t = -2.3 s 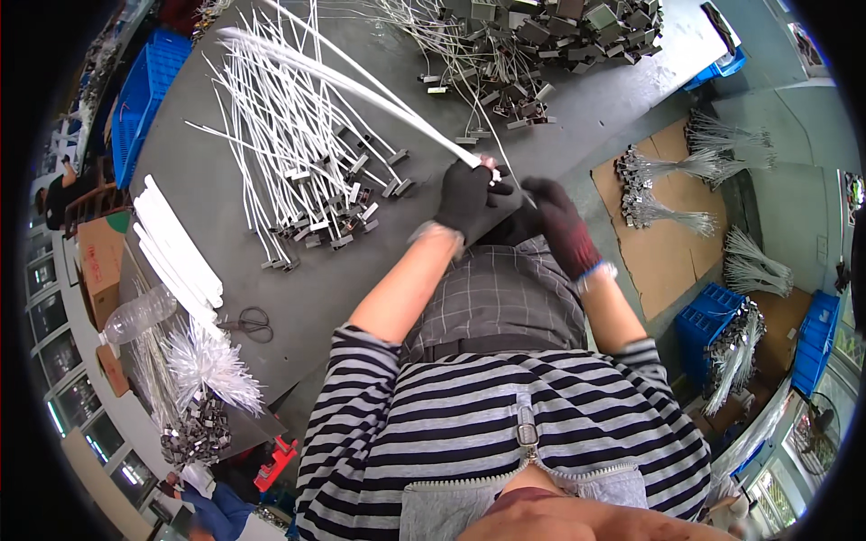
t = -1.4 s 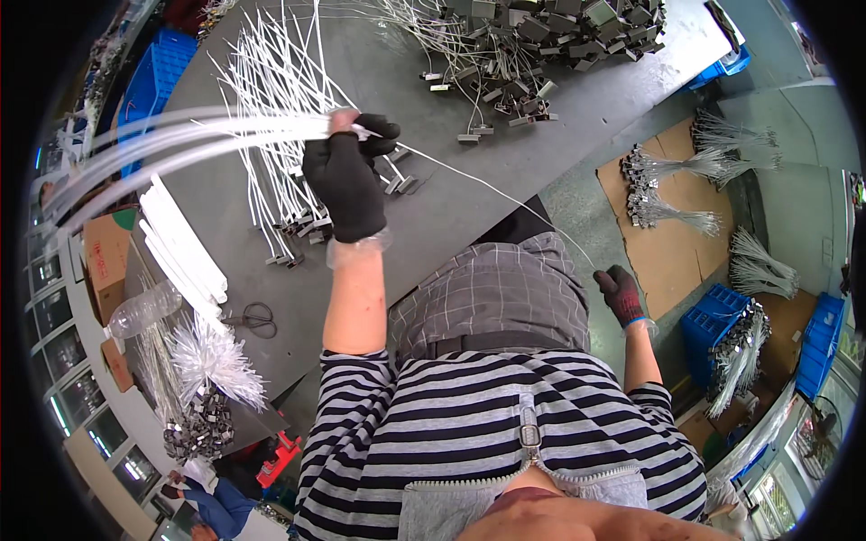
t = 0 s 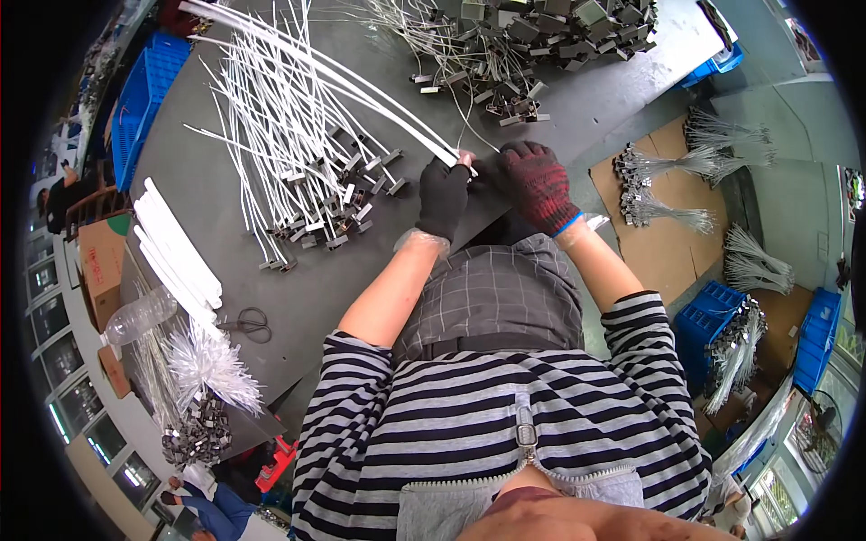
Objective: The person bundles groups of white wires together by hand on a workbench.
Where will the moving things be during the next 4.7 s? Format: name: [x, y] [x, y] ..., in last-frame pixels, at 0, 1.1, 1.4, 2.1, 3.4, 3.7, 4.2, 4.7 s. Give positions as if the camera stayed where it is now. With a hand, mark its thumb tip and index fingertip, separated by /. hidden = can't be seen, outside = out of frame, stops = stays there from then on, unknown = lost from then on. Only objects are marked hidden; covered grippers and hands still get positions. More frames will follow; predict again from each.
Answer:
bunch of long white sleeves: [345, 78] [229, 103] [208, 115] [384, 86] [253, 143] [377, 93] [222, 135] [376, 76]
thin wire with metal bracket: [463, 115] [501, 205] [490, 193] [502, 196] [322, 137] [333, 129] [333, 129] hidden
thin wire with metal bracket: hidden hidden hidden hidden [466, 95] [533, 190] [500, 202] [468, 146]
left hand: [469, 160]/[474, 160] [381, 117]/[401, 120] [346, 108]/[362, 107] [496, 181]/[497, 182] [393, 144]/[389, 140] [498, 137]/[508, 142] [355, 111]/[376, 108] [487, 153]/[487, 163]
right hand: [502, 170]/[503, 158] [597, 282]/[605, 293] [593, 278]/[601, 290] [568, 249]/[572, 261] [495, 175]/[495, 166] [583, 278]/[583, 295] [589, 292]/[594, 303] [547, 210]/[546, 228]

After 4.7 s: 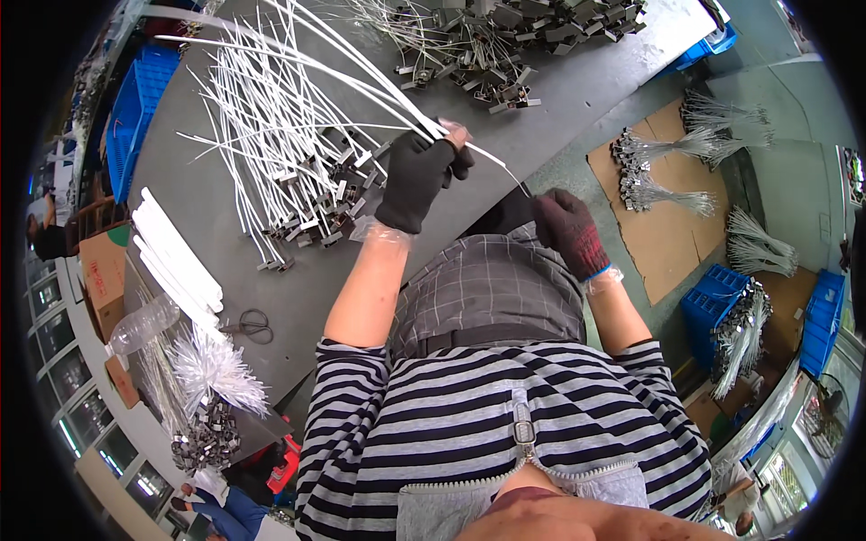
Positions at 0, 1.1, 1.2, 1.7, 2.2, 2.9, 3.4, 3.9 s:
bunch of long white sleeves: [355, 74] [401, 66] [363, 61] [300, 96] [237, 119] [363, 61] [324, 89] [365, 88]
thin wire with metal bracket: [453, 138] [320, 126] [310, 126] [306, 132] hidden hidden hidden hidden
thin wire with metal bracket: hidden hidden hidden [426, 113] [499, 190] [447, 137] [344, 126] [365, 101]
left hand: [472, 143]/[474, 153] [365, 162]/[358, 162] [343, 168]/[343, 168] [447, 132]/[455, 136] [386, 112]/[401, 112] [476, 143]/[472, 154] [476, 153]/[481, 150] [462, 156]/[460, 173]
right hand: [539, 198]/[539, 216] [468, 51]/[466, 47] [468, 54]/[468, 50] [494, 178]/[498, 182] [594, 284]/[595, 296] [530, 198]/[535, 214] [524, 158]/[513, 154] [500, 136]/[472, 146]

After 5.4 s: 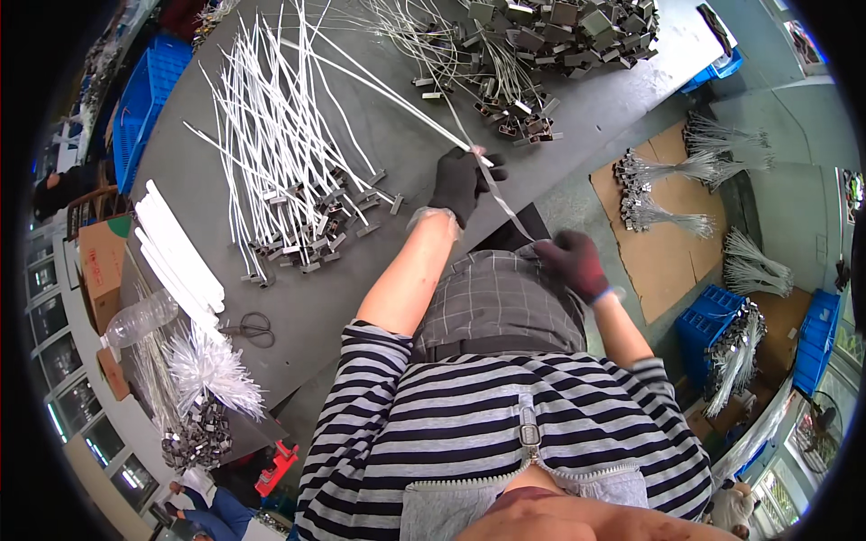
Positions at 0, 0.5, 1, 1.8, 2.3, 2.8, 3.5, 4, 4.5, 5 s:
bunch of long white sleeves: [386, 92] [240, 118] [416, 85] [367, 94] [349, 98] [403, 97] [372, 73] [439, 81] [305, 83] [388, 103]
thin wire with metal bracket: [484, 176] [505, 204] [491, 176] [409, 132] [383, 128] [413, 119] [344, 113] hidden hidden hidden
thin wire with metal bracket: hidden hidden hidden hidden hidden hidden hidden [539, 174] [512, 206] [454, 154]
left hand: [474, 149]/[481, 151] [384, 122]/[396, 120] [494, 165]/[493, 175] [472, 155]/[477, 153] [468, 158]/[476, 168] [476, 178]/[479, 193] [466, 143]/[472, 144] [524, 152]/[527, 157] [439, 118]/[448, 119] [490, 175]/[493, 178]
right hand: [543, 242]/[554, 250] [599, 297]/[600, 308] [562, 231]/[552, 236] [528, 221]/[522, 229] [550, 176]/[516, 193] [480, 192]/[473, 188] [498, 118]/[514, 109] [562, 247]/[560, 254] [587, 317]/[591, 331] [535, 229]/[542, 242]

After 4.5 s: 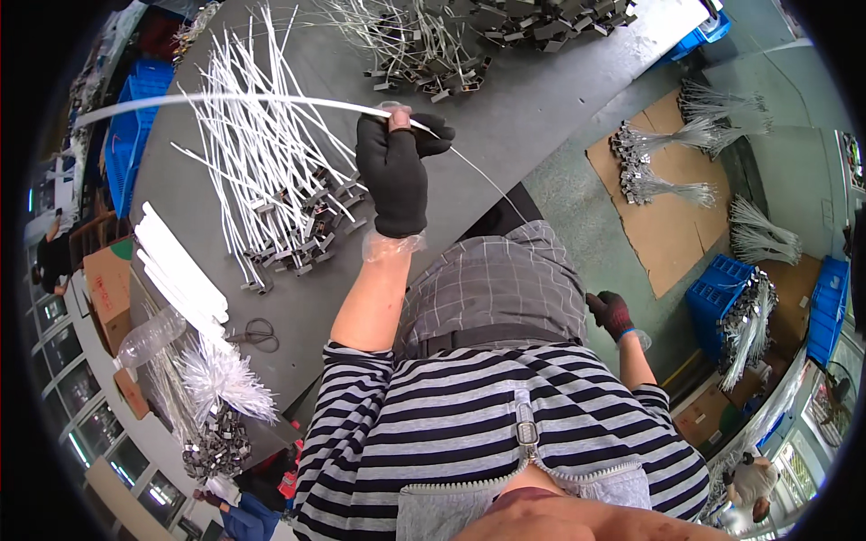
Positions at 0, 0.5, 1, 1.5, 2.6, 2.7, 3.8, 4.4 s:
bunch of long white sleeves: [264, 97] [350, 103] [335, 115] hidden hidden hidden hidden hidden
bundle of white-sleeved wires with metal brackets: [267, 165] [267, 165] [267, 165] [267, 165] [271, 194] [269, 193] [171, 202] [259, 231]
bundle of bare wires with metal brackets: [413, 49] [413, 49] [413, 49] [413, 49] [408, 13] [411, 12] [212, 158] hidden
thin wire with metal bracket: [498, 189] [429, 144] [355, 114] [305, 108] hidden hidden hidden hidden
left hand: [402, 111]/[412, 110] [463, 162]/[467, 164] [427, 181]/[434, 174] [214, 204]/[213, 216] [241, 182]/[256, 171] [241, 183]/[255, 171] unknown
right hand: [588, 297]/[594, 311] [520, 212]/[530, 225] [442, 144]/[418, 175] [314, 88]/[327, 92] [355, 52]/[360, 25] [363, 40]/[365, 14] [87, 244]/[85, 150] [193, 202]/[162, 136]

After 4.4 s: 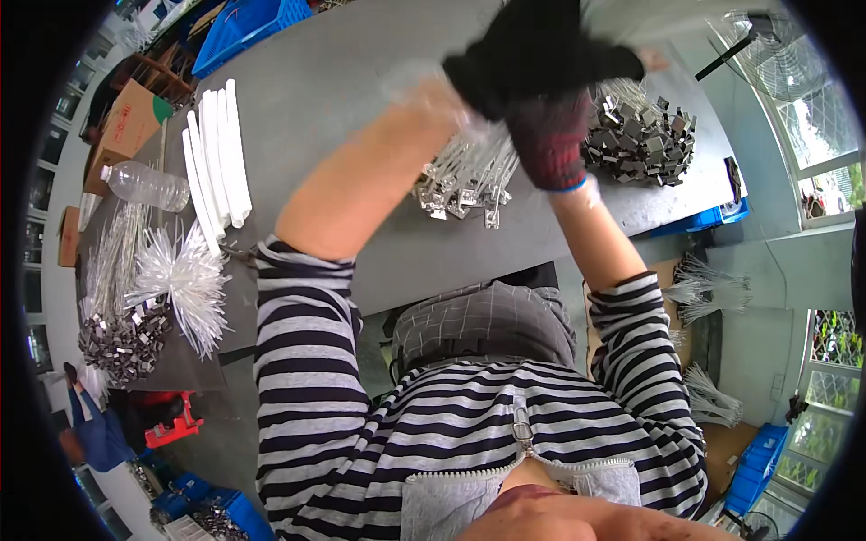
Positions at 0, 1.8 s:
bundle of white-sleeved wires with metal brackets: [494, 142] [443, 112]
left hand: [651, 83]/[646, 13] outside
right hand: [469, 87]/[501, 42] [427, 80]/[434, 32]

